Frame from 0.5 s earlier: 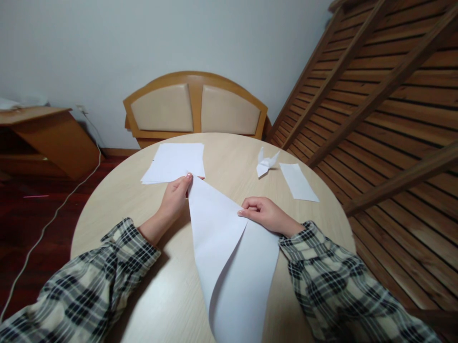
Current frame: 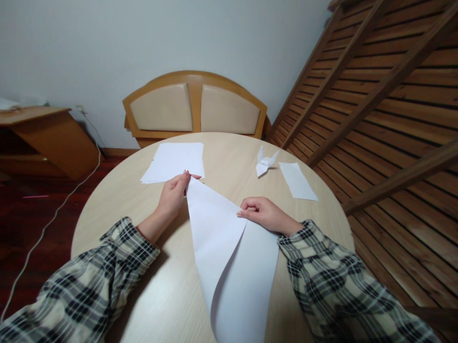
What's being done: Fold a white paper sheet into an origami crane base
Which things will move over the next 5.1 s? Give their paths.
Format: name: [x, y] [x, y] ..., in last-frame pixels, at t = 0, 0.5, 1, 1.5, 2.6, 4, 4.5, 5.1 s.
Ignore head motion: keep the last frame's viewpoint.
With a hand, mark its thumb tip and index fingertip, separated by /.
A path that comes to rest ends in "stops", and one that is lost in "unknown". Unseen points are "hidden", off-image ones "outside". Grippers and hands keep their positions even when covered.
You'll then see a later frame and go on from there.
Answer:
large folded white paper sheet: [231, 257] [227, 238] [229, 207] [234, 197] [244, 188] [242, 191] [237, 194] [235, 196]
right hand: [235, 214]/[245, 218] [240, 202]/[246, 208] [251, 187]/[255, 194] [256, 182]/[260, 191] [267, 176]/[268, 183] [266, 177]/[266, 184] [260, 180]/[262, 187] [258, 182]/[260, 189]

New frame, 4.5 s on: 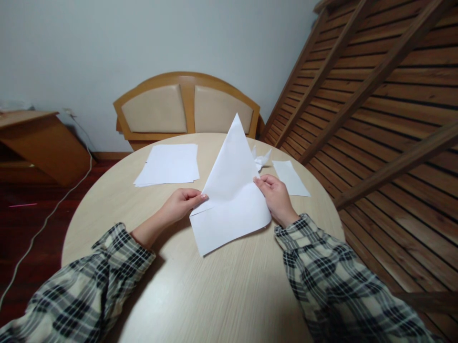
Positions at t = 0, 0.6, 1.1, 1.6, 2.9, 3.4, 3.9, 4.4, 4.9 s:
large folded white paper sheet: [232, 193] [230, 196] [228, 198] [227, 201] [222, 216] [223, 231] [224, 235] [225, 239] [228, 245]
left hand: [209, 198]/[203, 209] [208, 196]/[204, 207] [208, 195]/[200, 209] [208, 196]/[198, 210] [205, 190]/[195, 206] [203, 187]/[191, 203] [200, 185]/[189, 201] [198, 184]/[189, 200] [193, 180]/[188, 196]
right hand: [254, 179]/[256, 186] [251, 181]/[254, 188] [250, 182]/[253, 189] [248, 183]/[251, 189] [240, 192]/[245, 197] [236, 197]/[244, 202] [235, 199]/[243, 204] [234, 201]/[241, 207] [234, 204]/[240, 209]

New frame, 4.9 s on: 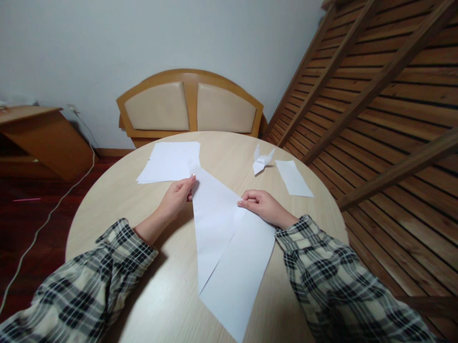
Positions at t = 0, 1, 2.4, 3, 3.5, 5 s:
large folded white paper sheet: [230, 244] [233, 254] [226, 204] [232, 194] [237, 187] [247, 177]
left hand: [196, 178]/[191, 193] [190, 173]/[193, 186] [209, 190]/[200, 203] [211, 193]/[202, 205] [211, 193]/[202, 205] [206, 187]/[202, 200]
right hand: [236, 203]/[242, 208] [235, 209]/[243, 213] [247, 185]/[251, 191] [254, 179]/[257, 187] [260, 175]/[262, 183] [271, 170]/[272, 179]

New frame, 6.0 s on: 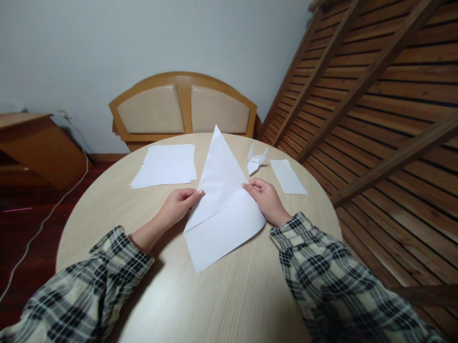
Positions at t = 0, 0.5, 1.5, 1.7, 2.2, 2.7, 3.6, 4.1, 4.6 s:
large folded white paper sheet: [222, 205] [218, 196] [223, 202] [220, 204] [230, 202] [228, 191] [197, 174] [213, 192] [213, 186]
left hand: [205, 193]/[199, 205] [199, 189]/[195, 200] [201, 191]/[199, 199] [199, 191]/[196, 200] [195, 187]/[190, 197] [179, 175]/[178, 181] [202, 193]/[200, 183] [207, 204]/[209, 193] [209, 203]/[211, 195]
right hand: [242, 184]/[246, 191] [248, 181]/[242, 190] [244, 184]/[245, 193] [246, 183]/[244, 188] [258, 173]/[256, 179] [265, 171]/[266, 179] [233, 204]/[236, 170] [233, 212]/[224, 199] [231, 212]/[224, 205]

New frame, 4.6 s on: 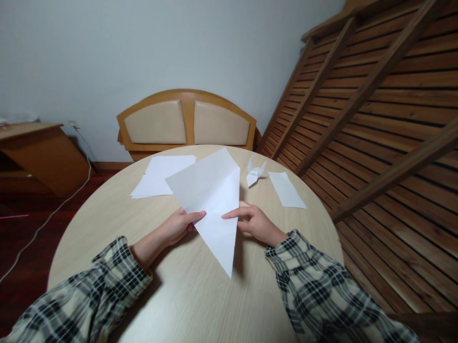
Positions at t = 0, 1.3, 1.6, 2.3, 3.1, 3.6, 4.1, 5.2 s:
large folded white paper sheet: [213, 197] [212, 190] [214, 187] [215, 185] [216, 231] [226, 237] [227, 239] [228, 242]
left hand: [208, 214]/[210, 207] [203, 209]/[197, 217] [203, 204]/[205, 198] [184, 185]/[186, 182] [190, 192]/[191, 189] [203, 208]/[199, 214] [203, 207]/[202, 214] [206, 209]/[205, 215]
right hand: [229, 224]/[222, 217] [236, 211]/[229, 211] [238, 205]/[234, 206] [251, 189]/[254, 193] [242, 199]/[246, 200] [243, 200]/[247, 200] [242, 202]/[246, 200] [241, 202]/[245, 203]

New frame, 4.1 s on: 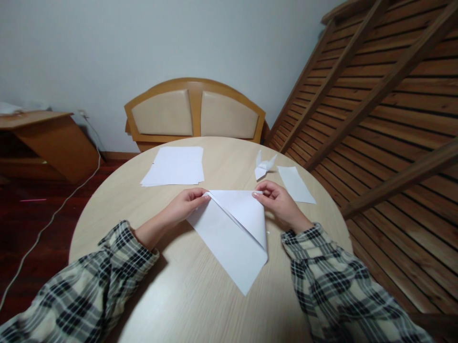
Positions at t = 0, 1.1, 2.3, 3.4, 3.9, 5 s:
large folded white paper sheet: [235, 231] [236, 233] [236, 234] [232, 236] [238, 238] [236, 218]
right hand: [252, 194]/[256, 193] [251, 194]/[254, 195] [253, 195]/[255, 195] [258, 190]/[254, 196] [256, 188]/[258, 194] [243, 199]/[241, 194]

